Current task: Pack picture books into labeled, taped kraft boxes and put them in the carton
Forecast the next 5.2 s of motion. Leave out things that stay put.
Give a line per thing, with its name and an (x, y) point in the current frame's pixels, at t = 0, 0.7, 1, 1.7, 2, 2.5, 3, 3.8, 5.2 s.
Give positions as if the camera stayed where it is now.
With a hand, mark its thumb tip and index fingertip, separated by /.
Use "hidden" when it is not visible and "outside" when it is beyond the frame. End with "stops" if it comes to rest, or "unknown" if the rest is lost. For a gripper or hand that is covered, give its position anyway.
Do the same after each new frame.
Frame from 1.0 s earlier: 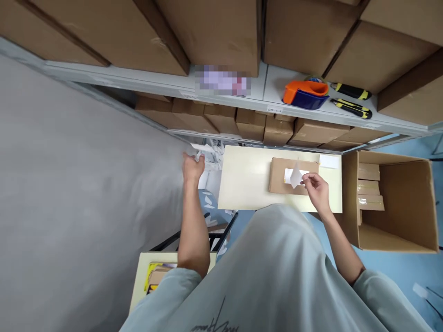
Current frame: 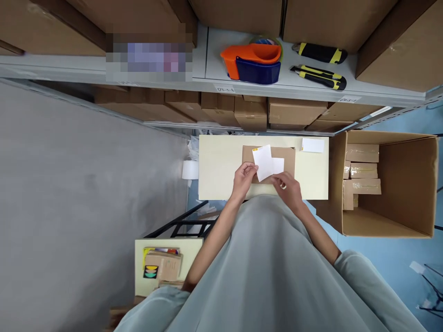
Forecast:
white adhesive label: (264, 162) (271, 170) (270, 173) (271, 171) (270, 168) (270, 167) (269, 168) (268, 169) (266, 172)
left hand: (259, 166)/(255, 169) (264, 173)/(260, 175) (267, 176)/(263, 179) (273, 172)/(270, 178) (272, 171)/(270, 177) (271, 169)/(270, 175) (269, 171)/(270, 177) (273, 177)/(272, 161) (250, 167)/(254, 159)
right hand: (271, 179)/(269, 180) (278, 170)/(279, 172) (277, 174)/(279, 177) (279, 162)/(278, 164) (276, 158)/(275, 160) (276, 156)/(273, 158) (275, 157)/(273, 156) (275, 174)/(276, 159) (285, 169)/(283, 170)

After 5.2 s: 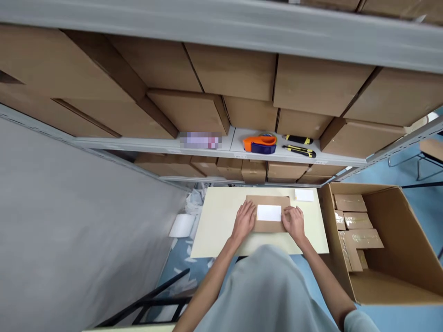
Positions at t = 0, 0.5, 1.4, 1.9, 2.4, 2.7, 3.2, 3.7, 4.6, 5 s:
left hand: (253, 213)/(257, 206) (256, 167)/(260, 158) (259, 168)/(261, 169) (272, 213)/(268, 211) (275, 219)/(272, 218) (274, 220)/(271, 215) (274, 215)/(272, 215) (274, 215)/(271, 213) (270, 215)/(270, 216) (267, 216)/(268, 217)
right hand: (284, 214)/(282, 215) (269, 165)/(266, 168) (261, 169)/(259, 173) (270, 212)/(266, 214) (274, 221)/(269, 220) (276, 224)/(266, 215) stops

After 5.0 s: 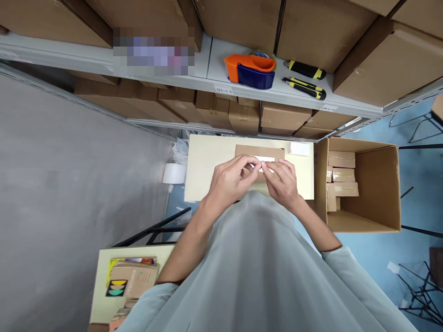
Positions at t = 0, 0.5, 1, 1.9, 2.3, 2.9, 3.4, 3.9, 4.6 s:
left hand: (257, 165)/(259, 167) (258, 166)/(259, 167) (262, 170)/(258, 170) (263, 159)/(257, 159) (261, 159)/(259, 160) (266, 164)/(261, 162) (264, 158)/(262, 158) (258, 162)/(260, 162) (253, 161)/(255, 163)

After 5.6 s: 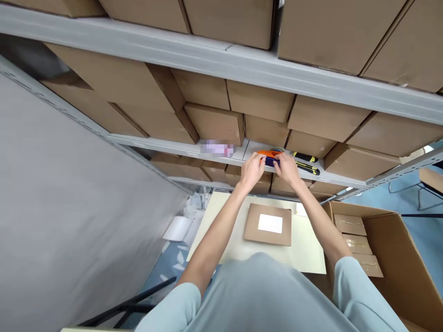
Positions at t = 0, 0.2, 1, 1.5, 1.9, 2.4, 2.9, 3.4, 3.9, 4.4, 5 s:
orange and blue tape dispenser: (269, 158) (268, 158) (278, 212) (278, 236) (289, 240) (308, 246) (318, 258) (325, 261) (323, 260) (314, 259) (307, 268)
left hand: (263, 160)/(267, 159) (261, 160)/(266, 159) (273, 226)/(273, 218) (272, 250)/(276, 242) (276, 244)/(274, 238) (293, 247)/(289, 239) (320, 257)/(322, 246) (323, 262)/(331, 258) (321, 270)/(329, 263) (309, 262)/(314, 261) (294, 259)/(291, 262)
right hand: (274, 162)/(274, 160) (270, 162)/(273, 155) (277, 216)/(273, 215) (279, 236)/(273, 241) (289, 244)/(282, 248) (308, 249)/(299, 256) (315, 270)/(314, 262) (320, 264)/(324, 271) (317, 265)/(321, 272) (310, 266)/(314, 271) (307, 285)/(310, 279)

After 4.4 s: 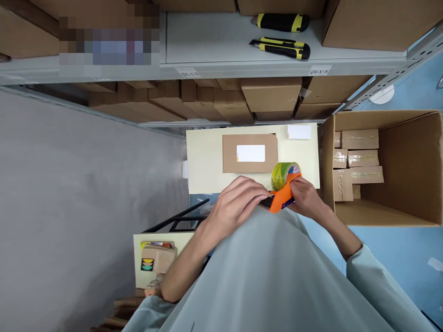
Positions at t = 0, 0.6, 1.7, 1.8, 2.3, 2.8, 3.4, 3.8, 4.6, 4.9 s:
orange and blue tape dispenser: (280, 190) (285, 193) (294, 167) (294, 166) (291, 165) (271, 182) (279, 188) (306, 174) (277, 172) (277, 178)
left hand: (264, 198)/(272, 197) (265, 188)/(265, 190) (259, 173)/(257, 172) (259, 173)/(255, 171) (261, 161)/(262, 163) (252, 170)/(247, 169) (253, 164)/(247, 165) (253, 164)/(247, 165) (244, 161)/(235, 151) (253, 151)/(236, 144)
right hand: (280, 195)/(285, 199) (287, 204)/(291, 198) (291, 175)/(297, 169) (290, 175)/(295, 168) (288, 174)/(293, 167) (278, 185)/(274, 181) (283, 196)/(283, 190) (303, 182)/(308, 175) (276, 179)/(278, 173) (275, 184)/(279, 179)

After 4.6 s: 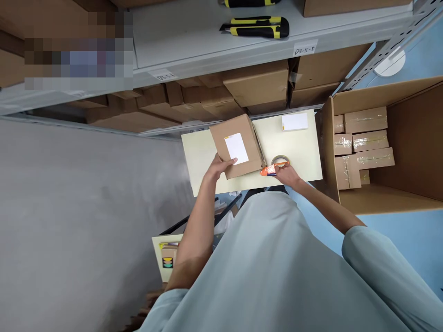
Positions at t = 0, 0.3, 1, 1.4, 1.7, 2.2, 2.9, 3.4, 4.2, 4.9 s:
flat kraft box: (237, 147) (238, 147) (241, 150) (241, 149) (242, 157) (243, 159) (245, 160) (246, 158) (235, 166) (236, 167)
white adhesive label: (236, 148) (236, 147) (239, 148) (239, 148) (241, 156) (241, 161) (242, 159) (243, 158) (228, 165) (232, 165)
orange and blue tape dispenser: (276, 167) (276, 172) (298, 167) (276, 153) (264, 175) (274, 191) (326, 167) (295, 138) (259, 109) (140, 15)
left hand: (239, 159)/(230, 150) (246, 148)/(229, 142) (250, 151)/(233, 143) (247, 152)/(232, 144) (250, 149)/(233, 140) (256, 152)/(239, 141) (257, 151)/(240, 141) (257, 152)/(241, 141) (248, 136)/(246, 115) (187, 86)/(174, 51)
right hand: (275, 174)/(277, 167) (274, 180)/(279, 174) (294, 176)/(300, 169) (275, 161)/(277, 152) (270, 177)/(266, 173) (276, 196)/(276, 192) (322, 173)/(327, 167) (289, 146)/(296, 142) (262, 122)/(273, 111) (168, 32)/(171, 29)

